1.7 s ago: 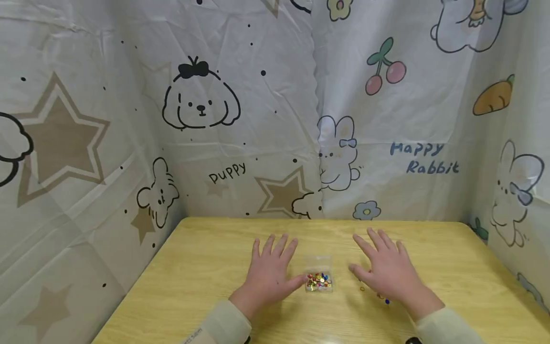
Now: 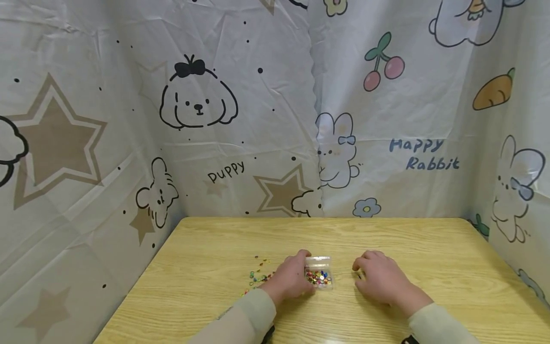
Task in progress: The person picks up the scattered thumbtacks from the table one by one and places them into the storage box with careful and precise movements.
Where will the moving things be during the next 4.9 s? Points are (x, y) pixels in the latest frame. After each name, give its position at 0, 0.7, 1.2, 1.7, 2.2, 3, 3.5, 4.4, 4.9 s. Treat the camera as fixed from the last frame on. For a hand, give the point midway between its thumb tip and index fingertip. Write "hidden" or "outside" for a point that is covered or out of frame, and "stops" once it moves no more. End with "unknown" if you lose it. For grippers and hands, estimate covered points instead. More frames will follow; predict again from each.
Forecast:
small metallic thumbtack: (356, 276) (350, 276) (346, 276) (331, 278) hidden hidden hidden hidden hidden
small metallic thumbtack: hidden hidden hidden hidden hidden (364, 273) (364, 273) (354, 271) (334, 277)
right hand: (347, 271) (352, 271) (340, 271) (324, 273) (320, 274) (349, 256) (358, 266) (352, 267) (328, 271)

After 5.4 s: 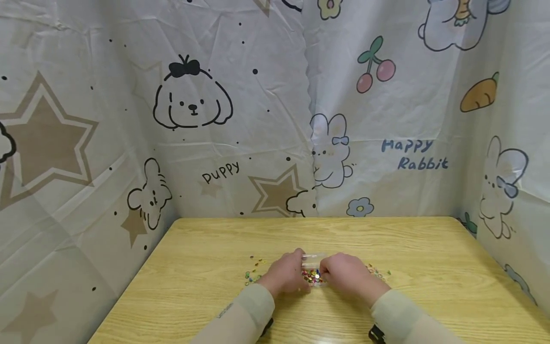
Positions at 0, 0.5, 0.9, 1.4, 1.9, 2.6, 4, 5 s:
small metallic thumbtack: hidden hidden (364, 271) (364, 271) (362, 269) (351, 270) (324, 276) hidden
right hand: (315, 273) (321, 270) (343, 253) (357, 262) (358, 265) (345, 265) (320, 271) (351, 271)

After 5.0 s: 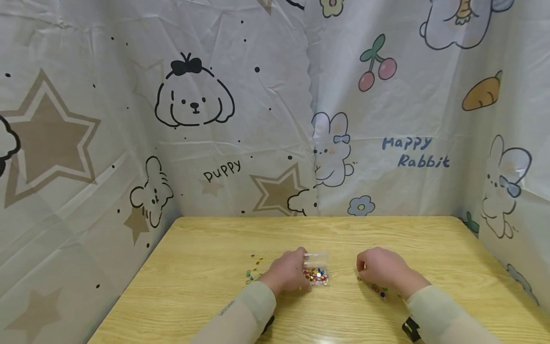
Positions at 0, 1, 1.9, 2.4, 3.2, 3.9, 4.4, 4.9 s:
gold thumbtack: (359, 278) (341, 275) (325, 277) hidden hidden hidden hidden hidden
blue thumbtack: hidden hidden hidden hidden (365, 276) (339, 275) (326, 275) hidden
right hand: (353, 269) (336, 268) (319, 272) (337, 261) (359, 270) (334, 269) (320, 270) (326, 267)

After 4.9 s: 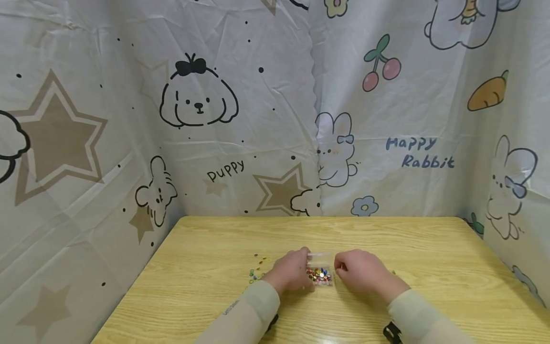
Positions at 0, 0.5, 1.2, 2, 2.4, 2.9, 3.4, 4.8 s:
small metallic thumbtack: hidden hidden (374, 266) (354, 267) (336, 274) (328, 277) hidden hidden
small metallic thumbtack: hidden hidden (369, 271) hidden hidden hidden hidden (347, 277)
right hand: (329, 267) (355, 259) (366, 260) (347, 262) (330, 271) (323, 272) (345, 260) (340, 270)

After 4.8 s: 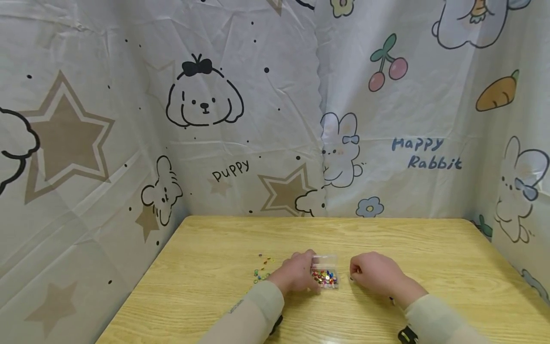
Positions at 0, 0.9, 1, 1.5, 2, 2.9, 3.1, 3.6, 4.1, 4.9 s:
small metallic thumbtack: hidden hidden hidden (379, 270) (379, 270) (354, 273) (342, 278) (335, 279) hidden hidden
right hand: (345, 271) (340, 267) (347, 264) (370, 263) (370, 265) (348, 269) (337, 271) (329, 276) (349, 263) (369, 269)

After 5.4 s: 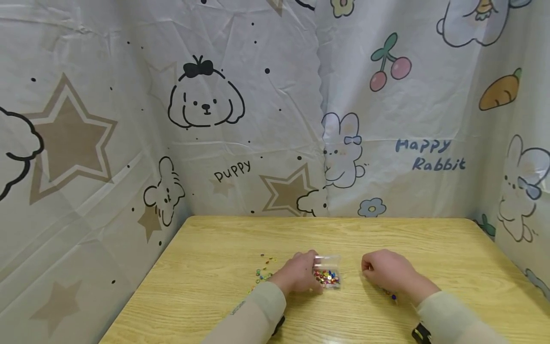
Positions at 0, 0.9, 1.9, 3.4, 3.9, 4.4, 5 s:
small metallic thumbtack: (364, 273) (339, 278) hidden hidden hidden hidden hidden
small metallic thumbtack: hidden hidden (386, 270) (347, 275) (340, 274) hidden hidden
right hand: (356, 269) (333, 275) (378, 266) (341, 270) (334, 269) (358, 262) (375, 279)

